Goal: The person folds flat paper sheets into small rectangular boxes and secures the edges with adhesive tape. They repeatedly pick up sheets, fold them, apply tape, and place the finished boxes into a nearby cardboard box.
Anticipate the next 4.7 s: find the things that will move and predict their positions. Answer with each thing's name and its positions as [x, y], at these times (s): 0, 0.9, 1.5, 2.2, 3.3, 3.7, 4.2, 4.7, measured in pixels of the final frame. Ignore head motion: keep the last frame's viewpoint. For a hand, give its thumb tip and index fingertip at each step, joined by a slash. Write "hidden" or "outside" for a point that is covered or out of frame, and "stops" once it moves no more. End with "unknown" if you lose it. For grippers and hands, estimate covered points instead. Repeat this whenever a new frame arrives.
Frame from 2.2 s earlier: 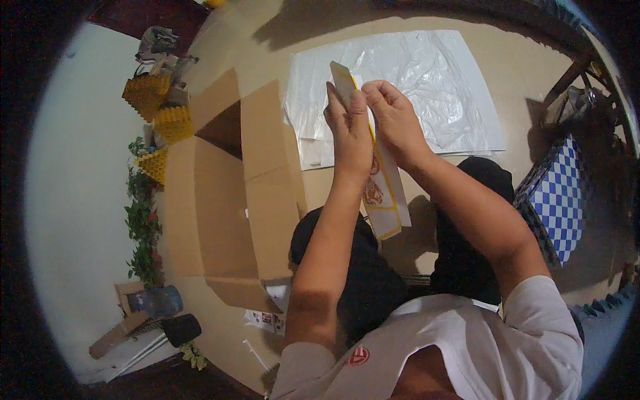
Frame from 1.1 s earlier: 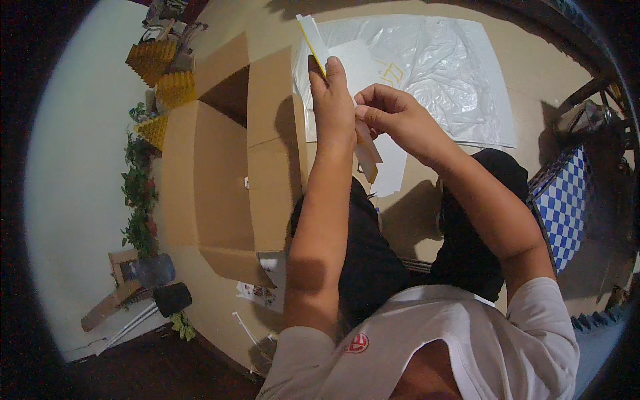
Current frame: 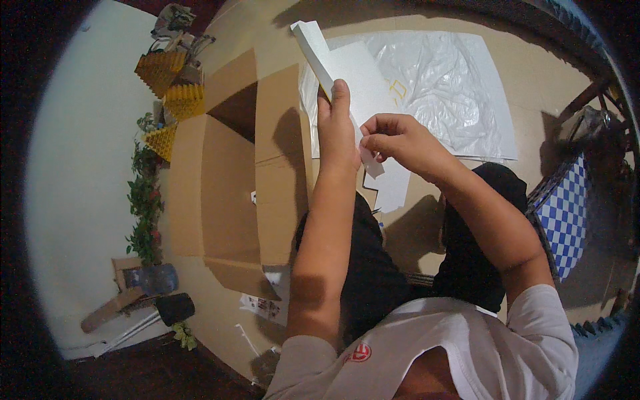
white paper box sheet with yellow trim: [356, 115] [412, 136] [422, 145] [406, 97] [398, 132] [405, 140] [404, 149] [382, 116]
left hand: [337, 81]/[335, 78] [394, 131]/[391, 102] [405, 142]/[402, 121] [390, 112]/[362, 76] [384, 110]/[374, 100] [399, 118]/[387, 99] [402, 129]/[392, 114] [366, 99]/[358, 98]
right hand: [362, 143]/[364, 141] [420, 88]/[418, 79] [433, 82]/[435, 77] [439, 56]/[426, 50] [413, 94]/[408, 82] [413, 112]/[405, 108] [411, 128]/[406, 122] [420, 87]/[409, 71]

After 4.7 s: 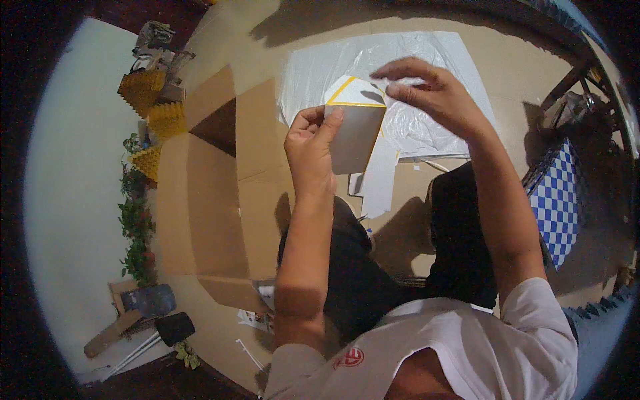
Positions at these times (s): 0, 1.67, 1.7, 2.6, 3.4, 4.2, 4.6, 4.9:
white paper box sheet with yellow trim: [355, 125] [370, 123] [372, 125] [387, 125] [388, 112] [391, 83] [365, 90] [371, 89]
left hand: [337, 109]/[330, 109] [341, 120]/[334, 123] [342, 120]/[335, 123] [359, 126]/[355, 128] [368, 120]/[365, 123] [385, 111]/[382, 115] [390, 123]/[383, 123] [388, 121]/[381, 121]
right hand: [390, 92]/[378, 76] [487, 157]/[487, 149] [486, 171]/[487, 164] [472, 196]/[473, 196] [466, 208]/[465, 209] [405, 98]/[409, 63] [399, 105]/[406, 72] [397, 111]/[404, 73]

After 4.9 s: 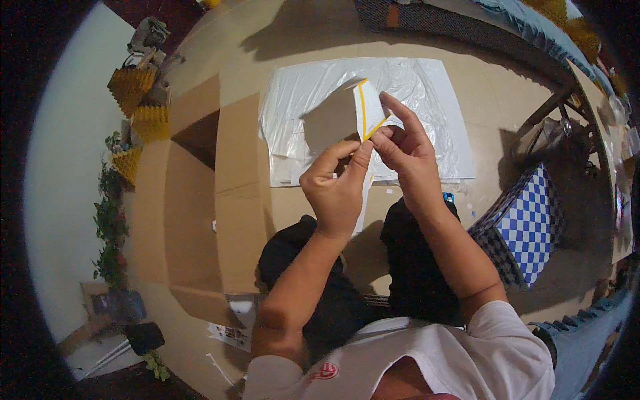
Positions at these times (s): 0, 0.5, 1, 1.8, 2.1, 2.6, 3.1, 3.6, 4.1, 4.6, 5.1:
white paper box sheet with yellow trim: [352, 115] [362, 114] [384, 132] [397, 163] [392, 170] [405, 182] [410, 187] [409, 173] [415, 176] [414, 167] [410, 187]
left hand: [365, 146]/[359, 146] [365, 145]/[359, 144] [377, 153]/[368, 150] [379, 157]/[373, 149] [379, 165]/[374, 158] [395, 171]/[389, 158] [396, 178]/[392, 171] [388, 170]/[386, 168] [396, 183]/[397, 178] [380, 169]/[382, 163] [373, 167]/[381, 164]
right hand: [375, 137]/[385, 101] [365, 151]/[387, 107] [400, 124]/[397, 111] [399, 153]/[395, 138] [398, 164]/[396, 149] [410, 178]/[409, 164] [410, 179]/[411, 173] [424, 162]/[422, 139] [433, 185]/[432, 160] [453, 163]/[451, 137] [442, 179]/[433, 167]

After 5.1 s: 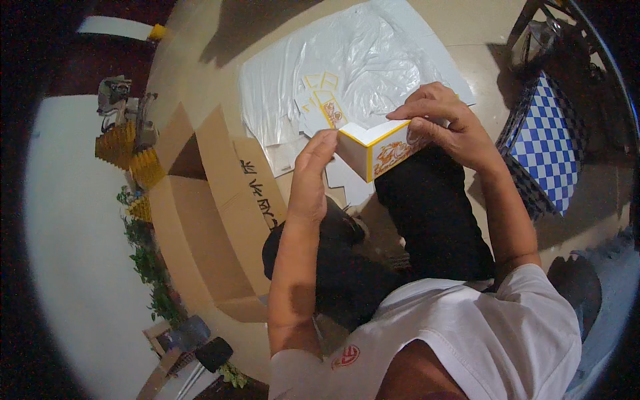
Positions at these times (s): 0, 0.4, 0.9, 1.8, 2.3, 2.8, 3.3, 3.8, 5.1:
white paper box sheet with yellow trim: [378, 148] [371, 157] [374, 167] [316, 113] [302, 108] [299, 102] [296, 110] [308, 117] [349, 121]
left hand: [330, 141]/[341, 133] [337, 146]/[351, 136] [350, 149]/[360, 143] [315, 133]/[301, 137] [337, 129]/[326, 125] [353, 137]/[353, 134] [346, 133]/[349, 135] [345, 127]/[345, 126] [347, 132]/[343, 128]
right hand: [413, 128]/[398, 117] [406, 131]/[385, 118] [399, 142]/[380, 131] [359, 104]/[349, 85] [350, 127]/[338, 104] [353, 122]/[338, 99] [351, 126]/[334, 103] [359, 112]/[347, 111] [455, 153]/[455, 155]

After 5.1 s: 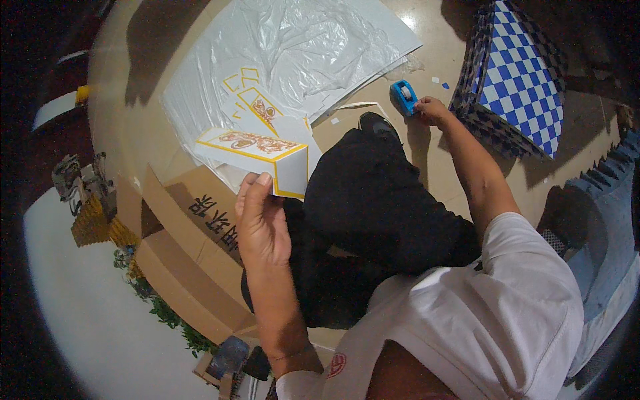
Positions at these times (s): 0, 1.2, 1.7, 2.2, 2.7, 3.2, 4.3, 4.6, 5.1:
white paper box sheet with yellow trim: [260, 158] [238, 166] [192, 178] [168, 207] [164, 209] [166, 218] [202, 193] [223, 199] [244, 228]
left hand: [259, 179]/[259, 164] [254, 167]/[257, 166] [252, 169]/[256, 176] [243, 198]/[239, 200] [251, 199]/[243, 196] [249, 204]/[243, 197] [264, 229]/[266, 202] [306, 248]/[309, 238] [243, 231]/[228, 202]
right hand: [414, 104]/[415, 107] [410, 132]/[411, 136] [272, 169]/[226, 124] [255, 192]/[222, 148] [257, 186]/[234, 154] [253, 188]/[241, 164] [255, 180]/[238, 143] [193, 207]/[180, 90] [228, 232]/[215, 132]

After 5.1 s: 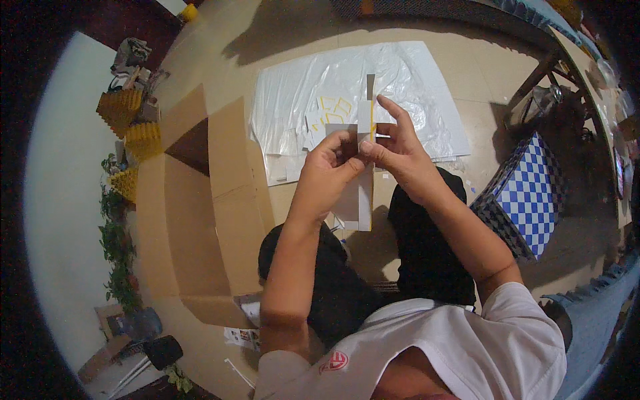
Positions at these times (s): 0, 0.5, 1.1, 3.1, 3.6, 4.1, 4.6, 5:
white paper box sheet with yellow trim: [360, 160] [360, 170] [367, 155] [343, 174] [356, 178] [364, 175] [369, 181] [370, 177]
left hand: [366, 157]/[365, 138] [343, 144]/[347, 138] [353, 150]/[350, 151] [313, 133]/[298, 123] [334, 132]/[338, 136] [338, 142]/[345, 141] [341, 147]/[346, 145] [347, 147]/[347, 151]
right hand: [365, 147]/[382, 102] [393, 119]/[396, 105] [383, 135]/[386, 122] [348, 148]/[347, 143] [344, 150]/[332, 109] [350, 158]/[340, 114] [353, 161]/[354, 148] [354, 163]/[358, 155]

